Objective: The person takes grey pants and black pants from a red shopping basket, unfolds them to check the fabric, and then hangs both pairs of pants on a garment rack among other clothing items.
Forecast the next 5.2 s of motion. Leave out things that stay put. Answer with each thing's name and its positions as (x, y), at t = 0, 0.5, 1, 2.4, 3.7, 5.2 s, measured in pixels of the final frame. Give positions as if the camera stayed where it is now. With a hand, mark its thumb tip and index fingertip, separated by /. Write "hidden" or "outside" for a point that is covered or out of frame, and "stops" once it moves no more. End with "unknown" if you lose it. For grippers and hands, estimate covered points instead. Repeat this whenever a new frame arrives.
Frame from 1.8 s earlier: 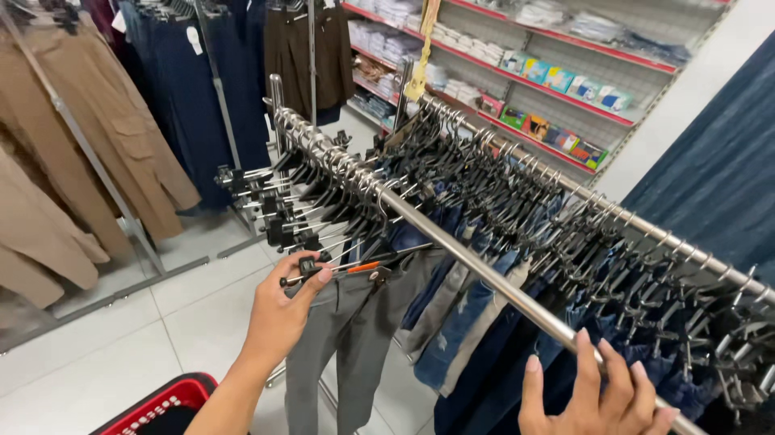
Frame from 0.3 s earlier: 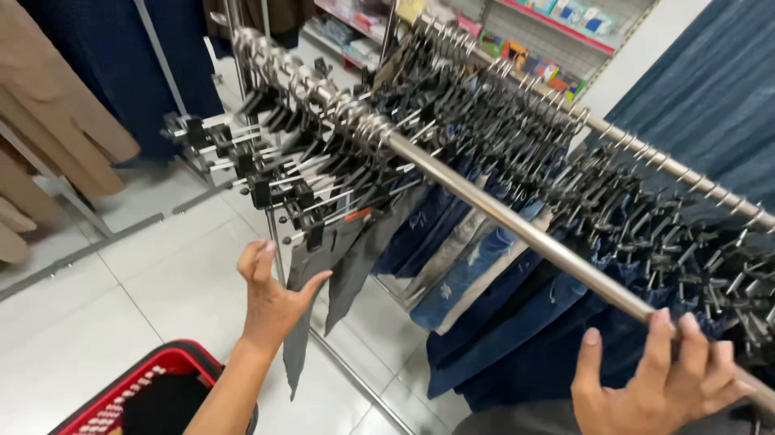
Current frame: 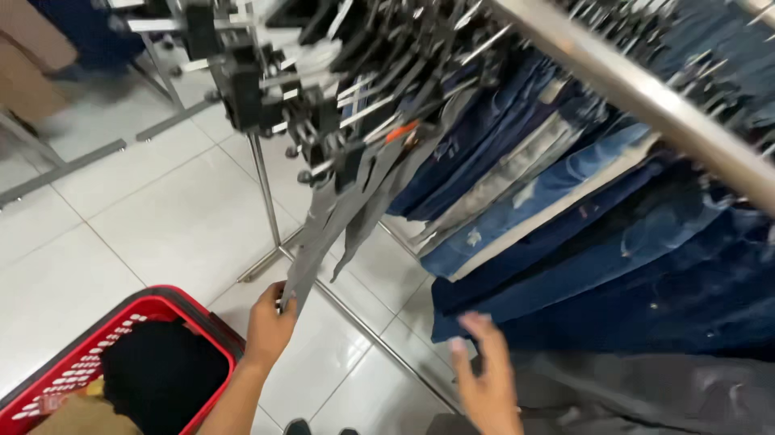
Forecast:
grey pants on a clip hanger: (351, 199) (339, 225) (329, 248) (326, 233) (337, 234) (356, 189)
left hand: (291, 295)/(291, 288) (296, 340)/(303, 341) (306, 352)/(300, 364) (299, 330)/(298, 338) (301, 318)/(300, 322) (322, 297)/(317, 282)
right hand: (457, 346)/(461, 321) (324, 334)/(332, 317) (331, 346)/(328, 350) (348, 329)/(357, 347) (354, 304)/(353, 319) (385, 261)/(376, 262)

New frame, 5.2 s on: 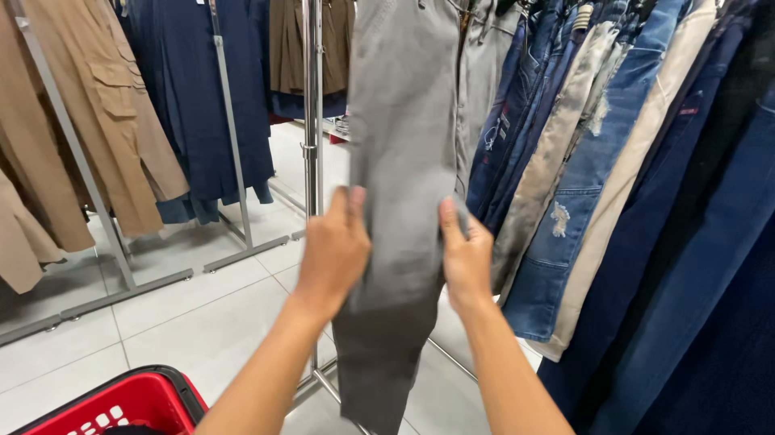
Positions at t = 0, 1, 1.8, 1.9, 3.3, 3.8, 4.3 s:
grey pants on a clip hanger: (406, 169) (391, 208) (398, 311) (392, 313) (412, 290) (416, 293) (422, 274)
left hand: (362, 195)/(357, 201) (358, 284)/(350, 297) outside outside outside outside (417, 378)/(413, 398)
right hand: (444, 198)/(433, 212) (386, 276)/(392, 274) outside outside outside outside (462, 386)/(459, 413)

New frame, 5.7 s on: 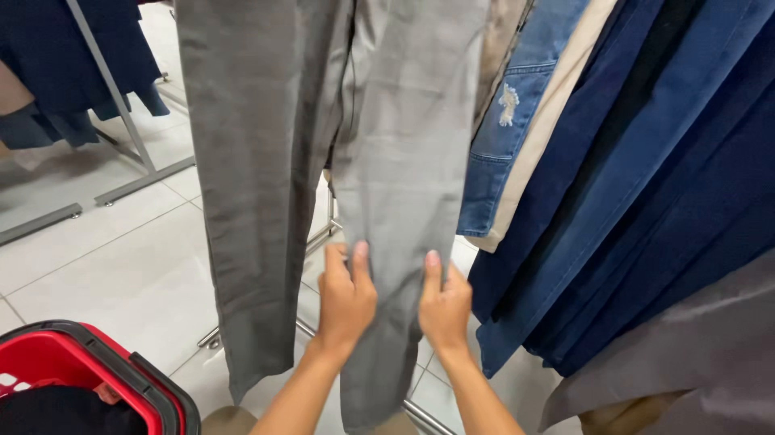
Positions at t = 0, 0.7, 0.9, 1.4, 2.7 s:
grey pants on a clip hanger: (357, 133) (361, 92) (358, 90) (361, 87) (368, 72)
left hand: (365, 249)/(358, 259) (357, 133)/(357, 159) (358, 164)/(353, 164) (359, 133)/(364, 139) (399, 134)/(391, 123)
right hand: (432, 253)/(426, 286) (468, 177)/(456, 207) (468, 184)/(454, 207) (463, 165)/(470, 149) (441, 114)/(444, 136)

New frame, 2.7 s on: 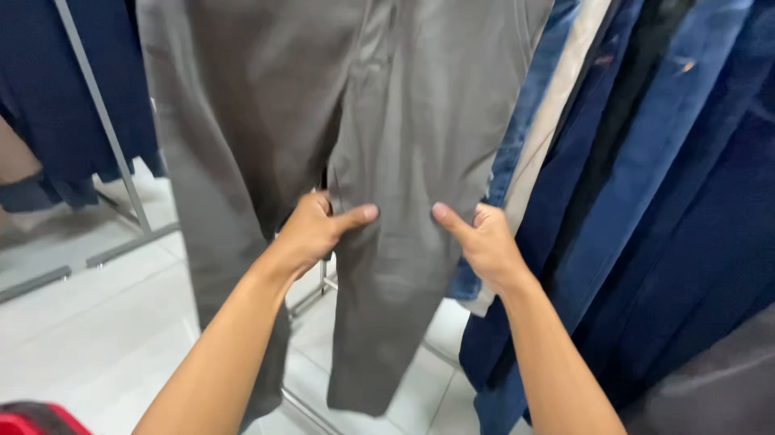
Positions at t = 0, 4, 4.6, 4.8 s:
grey pants on a clip hanger: (357, 145) (423, 312) (493, 311) (533, 319)
left hand: (382, 210)/(375, 198) outside outside outside
right hand: (421, 192)/(425, 211) (754, 240)/(712, 260) unknown

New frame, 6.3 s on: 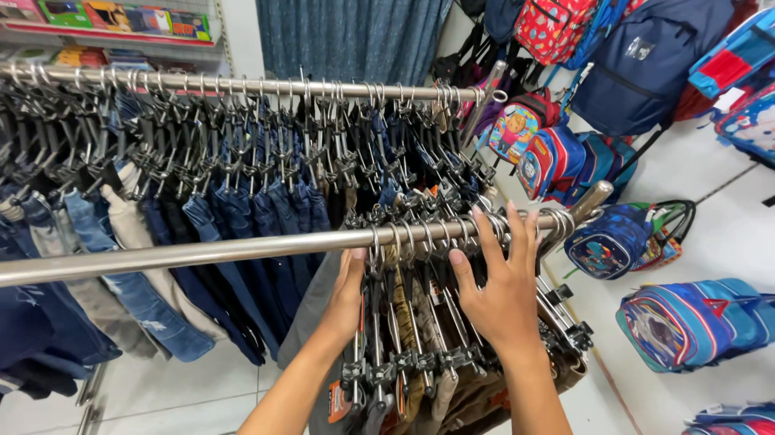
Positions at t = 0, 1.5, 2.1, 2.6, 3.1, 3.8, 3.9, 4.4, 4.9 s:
grey pants on a clip hanger: (317, 317) (332, 360) stops
left hand: (357, 254)/(355, 234) outside outside outside outside outside outside outside outside
right hand: (450, 254)/(476, 210) outside outside outside outside outside outside outside outside

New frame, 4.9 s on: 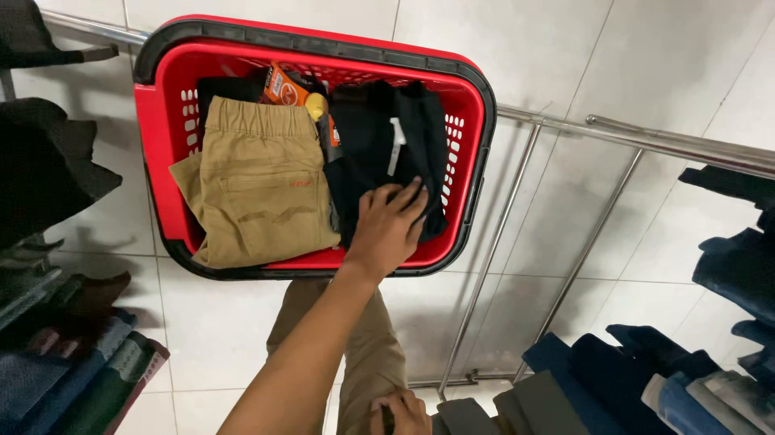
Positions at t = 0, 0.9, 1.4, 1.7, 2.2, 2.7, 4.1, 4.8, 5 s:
black pants: (390, 163) (400, 167) (402, 168) (400, 168) (385, 167) (394, 169) outside outside outside
left hand: (418, 220)/(426, 192) (402, 206)/(393, 177) (409, 200)/(392, 181) (402, 217)/(396, 191) (377, 198)/(343, 181) (393, 190)/(375, 177) unknown
right hand: (380, 408)/(375, 411) (376, 406)/(372, 404) (377, 407)/(373, 405) (383, 384)/(380, 381) (396, 331)/(389, 325) (402, 344)/(395, 339) outside outside outside

